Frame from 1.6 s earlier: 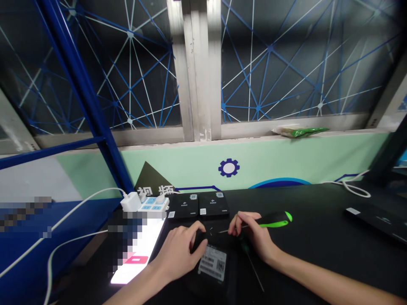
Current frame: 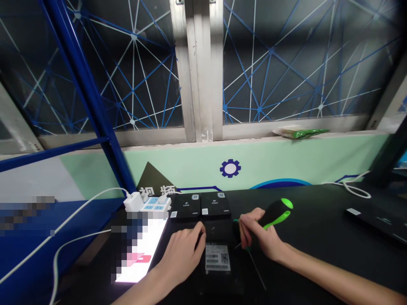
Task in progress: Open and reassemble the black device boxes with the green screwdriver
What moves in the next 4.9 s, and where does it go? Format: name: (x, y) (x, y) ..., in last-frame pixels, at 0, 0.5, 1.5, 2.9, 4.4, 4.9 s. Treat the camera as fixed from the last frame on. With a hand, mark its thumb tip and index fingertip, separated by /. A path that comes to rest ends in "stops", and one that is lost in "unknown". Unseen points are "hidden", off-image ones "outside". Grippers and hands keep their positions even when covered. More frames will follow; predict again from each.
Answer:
lime green and black screwdriver: (266, 224) (258, 219) (230, 221) (231, 223) (235, 224) (237, 222)
right hand: (240, 214)/(254, 248) (232, 212)/(249, 243) (222, 240)/(229, 238) (227, 237)/(230, 242) (226, 240)/(232, 240) (226, 238)/(229, 236)

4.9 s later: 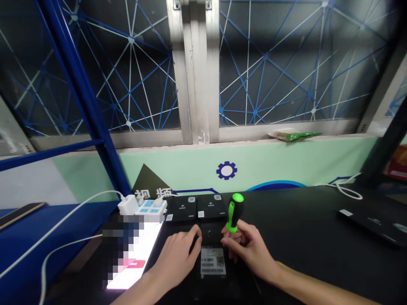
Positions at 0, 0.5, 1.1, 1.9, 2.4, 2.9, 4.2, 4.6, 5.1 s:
lime green and black screwdriver: (232, 225) (231, 229) (227, 229) (248, 221) (254, 243) (252, 244) (266, 219) (260, 213) (255, 228)
left hand: (198, 238)/(200, 239) (198, 238)/(200, 240) (198, 237)/(200, 239) (197, 236)/(199, 240) (199, 237)/(204, 226) (199, 239)/(210, 232) (209, 246)/(198, 247) (208, 254)/(212, 243) (216, 269)/(219, 239)
right hand: (222, 242)/(224, 239) (220, 242)/(222, 244) (224, 241)/(223, 242) (239, 225)/(231, 232) (234, 226)/(234, 249) (230, 232)/(228, 254) (256, 200)/(254, 220) (257, 192)/(250, 200) (240, 213)/(240, 211)

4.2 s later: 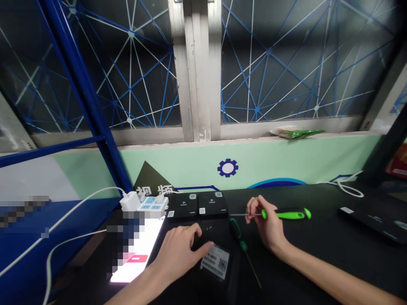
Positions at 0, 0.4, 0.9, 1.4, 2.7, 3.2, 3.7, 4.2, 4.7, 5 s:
lime green and black screwdriver: (268, 215) (262, 209) (257, 224) (255, 231) (256, 234) stops
small dark green screwdriver: (244, 247) (244, 247) (244, 247) (244, 247) (246, 240) (249, 223) (248, 204) (232, 199) (231, 205) (230, 205)
black box cover with white label: (215, 263) (220, 262) (218, 258) (218, 257) stops
black device box shell: (215, 269) (220, 268) (219, 264) (220, 263) stops
left hand: (211, 242)/(199, 243) (210, 249)/(213, 238) (218, 264)/(221, 235) (218, 272)/(226, 239) outside/(223, 237) (210, 296)/(216, 233) (214, 296)/(217, 233) stops
right hand: (258, 197)/(255, 216) (258, 189)/(251, 197) (241, 209)/(240, 207) (242, 217)/(241, 208) (237, 234)/(230, 225) (240, 211)/(236, 199) (245, 184)/(251, 190) (225, 173)/(240, 184) (223, 178)/(238, 188) (221, 178)/(236, 188)

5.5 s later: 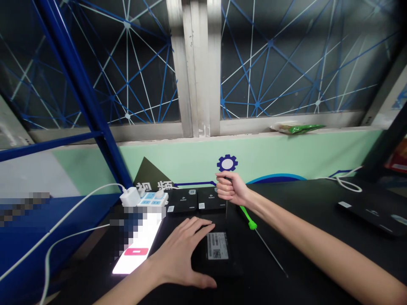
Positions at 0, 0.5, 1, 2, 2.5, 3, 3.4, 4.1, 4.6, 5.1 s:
small dark green screwdriver: (227, 198) (228, 198) (227, 198) (228, 198) (228, 201) (228, 201) (230, 192) (236, 199) (241, 216) (240, 232)
left hand: (214, 292)/(217, 228) (214, 290)/(217, 228) (213, 292)/(217, 227) (212, 299)/(222, 232) (212, 297)/(221, 233) (213, 295)/(219, 231) (213, 295)/(218, 231) (213, 295)/(217, 231) (199, 227)/(197, 230) (194, 225)/(187, 240)
right hand: (217, 176)/(232, 183) (215, 173)/(231, 182) (214, 173)/(230, 181) (220, 175)/(232, 183) (219, 178)/(230, 185) (218, 176)/(231, 183) (228, 170)/(239, 176) (222, 173)/(233, 180) (226, 191)/(224, 186) (225, 201)/(220, 204)

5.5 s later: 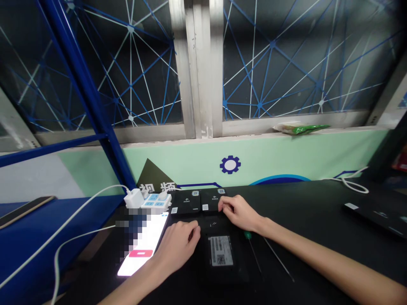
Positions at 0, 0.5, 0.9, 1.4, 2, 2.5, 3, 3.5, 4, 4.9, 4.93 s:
black box cover with white label: (221, 252) (221, 252) (221, 252) (221, 252) (221, 252) (220, 252) (221, 241) (220, 240) (221, 215) (208, 205) (208, 205)
left hand: (197, 227)/(192, 242) (194, 228)/(193, 241) (193, 228)/(193, 241) (193, 229)/(192, 241) (193, 230)/(193, 240) (193, 229)/(193, 239) (193, 230)/(192, 239) (193, 230)/(193, 240) (198, 234)/(192, 251) (200, 236)/(191, 257) (199, 236)/(190, 256)
right hand: (228, 210)/(223, 214) (236, 208)/(231, 209) (237, 211)/(235, 213) (231, 235)/(227, 229) (236, 293)/(211, 238) (236, 299)/(212, 241) (235, 279)/(214, 232) (229, 270)/(211, 229) (229, 242)/(213, 209) (215, 216)/(209, 202) (217, 214)/(213, 205)

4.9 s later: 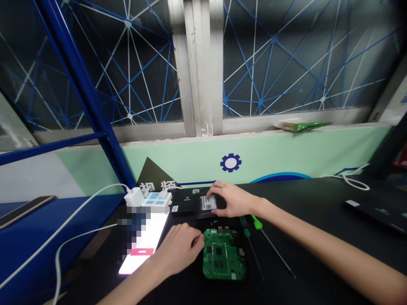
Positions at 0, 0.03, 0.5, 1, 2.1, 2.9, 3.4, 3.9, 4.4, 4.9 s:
green circuit board: (223, 254) (223, 254) (223, 255) hidden (223, 255) (223, 247) (241, 218) (247, 213) (244, 220) (237, 235)
left hand: (201, 234)/(192, 255) (200, 234)/(191, 254) (200, 234)/(193, 255) (200, 236)/(192, 256) (200, 245)/(197, 262) (198, 248)/(196, 258) (203, 245)/(196, 257) (201, 244)/(196, 255) (201, 243)/(196, 255) (197, 246)/(197, 256)
right hand: (216, 214)/(210, 200) (218, 212)/(214, 203) (241, 247)/(241, 245) unknown

